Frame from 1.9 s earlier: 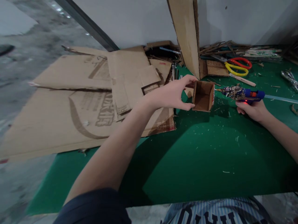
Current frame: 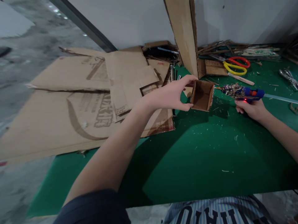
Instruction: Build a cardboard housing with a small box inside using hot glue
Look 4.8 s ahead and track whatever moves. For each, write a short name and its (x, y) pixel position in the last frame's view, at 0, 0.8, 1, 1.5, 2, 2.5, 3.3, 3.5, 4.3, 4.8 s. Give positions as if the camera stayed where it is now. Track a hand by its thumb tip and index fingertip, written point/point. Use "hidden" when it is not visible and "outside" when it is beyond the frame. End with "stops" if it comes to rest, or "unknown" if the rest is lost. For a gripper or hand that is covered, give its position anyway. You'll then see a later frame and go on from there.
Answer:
blue hot glue gun: (242, 93) (242, 94) (241, 93) (244, 91) (243, 95) (243, 96) (244, 96) (244, 97) stops
left hand: (193, 107)/(201, 83) (193, 106)/(200, 82) (193, 106)/(200, 82) (192, 99)/(202, 79) (191, 96)/(200, 87) (191, 97)/(200, 91) (192, 92)/(198, 85) (191, 90)/(197, 84) stops
right hand: (230, 102)/(239, 108) (229, 103)/(237, 107) (230, 102)/(234, 105) (232, 99)/(236, 103) (232, 104)/(238, 106) (232, 105)/(239, 106) (233, 105)/(240, 108) (233, 105)/(240, 108) stops

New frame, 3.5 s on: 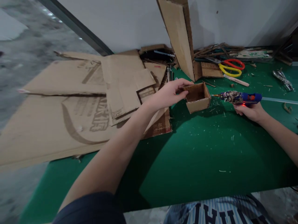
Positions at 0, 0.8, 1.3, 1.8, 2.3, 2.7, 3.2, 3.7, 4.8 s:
left hand: (188, 92)/(194, 86) (188, 91)/(194, 87) (189, 92)/(195, 87) (188, 92)/(195, 88) (189, 92)/(196, 88) (189, 92)/(197, 89) (190, 93)/(197, 90) (191, 94)/(198, 90) (192, 95)/(199, 92)

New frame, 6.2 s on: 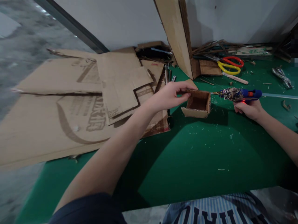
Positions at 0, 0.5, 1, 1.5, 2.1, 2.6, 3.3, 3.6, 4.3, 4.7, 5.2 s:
blue hot glue gun: (240, 95) (240, 95) (240, 94) (239, 93) (233, 89) (228, 85) (226, 86) (227, 87) (228, 87) (229, 87) (230, 89)
left hand: (190, 96)/(198, 92) (190, 96)/(198, 93) (192, 97)/(199, 94) (201, 98)/(205, 91) (179, 100)/(184, 98) (186, 106)/(189, 104) (186, 104)/(189, 103) stops
right hand: (228, 104)/(236, 106) (227, 105)/(236, 107) (228, 104)/(232, 105) (229, 102)/(233, 104) (226, 99)/(229, 101) (221, 96)/(224, 96) (221, 96)/(227, 97) (222, 96)/(226, 98) (223, 98)/(229, 99) (223, 99)/(230, 100) (225, 100)/(230, 101)

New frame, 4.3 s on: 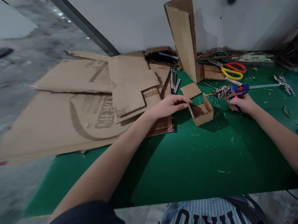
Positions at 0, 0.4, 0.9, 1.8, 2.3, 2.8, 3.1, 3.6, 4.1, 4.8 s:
blue hot glue gun: (230, 92) (231, 92) (232, 94) (233, 95) (234, 96) stops
right hand: (225, 102)/(231, 103) (225, 103)/(231, 104) (227, 104)/(232, 105) (229, 105)/(234, 107) (230, 106)/(236, 108) (231, 107)/(237, 109) (232, 108)/(238, 110) (231, 107)/(230, 109) (230, 107)/(232, 110) (232, 108)/(235, 110)

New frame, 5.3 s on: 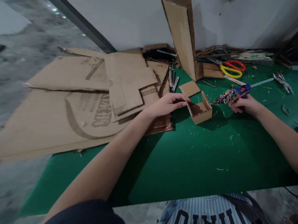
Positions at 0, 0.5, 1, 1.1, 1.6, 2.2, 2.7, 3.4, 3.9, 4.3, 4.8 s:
blue hot glue gun: (233, 95) (232, 93) (230, 91) (230, 91) (230, 90) (226, 86) (227, 86) (230, 89) (231, 91) stops
right hand: (230, 105)/(234, 107) (229, 104)/(233, 106) (228, 102)/(230, 102) (228, 102)/(230, 102) (227, 101)/(231, 102) (224, 97)/(229, 100) (223, 97)/(229, 101) (227, 100)/(226, 101) (228, 102)/(229, 103) (228, 102)/(231, 104) (229, 103)/(232, 104)

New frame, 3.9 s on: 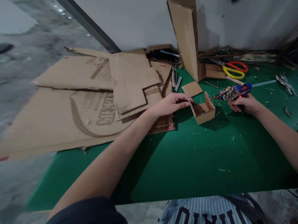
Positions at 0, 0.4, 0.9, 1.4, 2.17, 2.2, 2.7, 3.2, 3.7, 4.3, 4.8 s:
small open cardboard box: (203, 109) (203, 109) (202, 109) (202, 109) (202, 107) (202, 106) (200, 105) (188, 74) (186, 58) (182, 54) (188, 69)
blue hot glue gun: (234, 92) (233, 92) (234, 93) (235, 93) (238, 90) (238, 89) (238, 90) (240, 79) (239, 86) stops
small square cardboard piece: (192, 89) (192, 89) (192, 89) (192, 89) (192, 89) (192, 89) (192, 89) (192, 89) (192, 89) (194, 92) (216, 109)
left hand: (191, 105)/(193, 106) (191, 105)/(193, 106) (192, 105)/(193, 106) (191, 105)/(193, 106) (191, 105)/(192, 105) (191, 104)/(191, 105) (190, 101)/(191, 102) (173, 80)/(175, 79) (168, 75)/(172, 74) (164, 71)/(168, 70) (177, 78)/(177, 79)
right hand: (230, 104)/(232, 104) (230, 103)/(233, 105) (231, 104)/(234, 105) (232, 105)/(235, 106) (234, 102)/(233, 103) (235, 101)/(233, 103) (235, 100)/(234, 101) (241, 90)/(245, 76) (233, 92)/(232, 79) (197, 100)/(198, 91) (217, 119)/(212, 103)

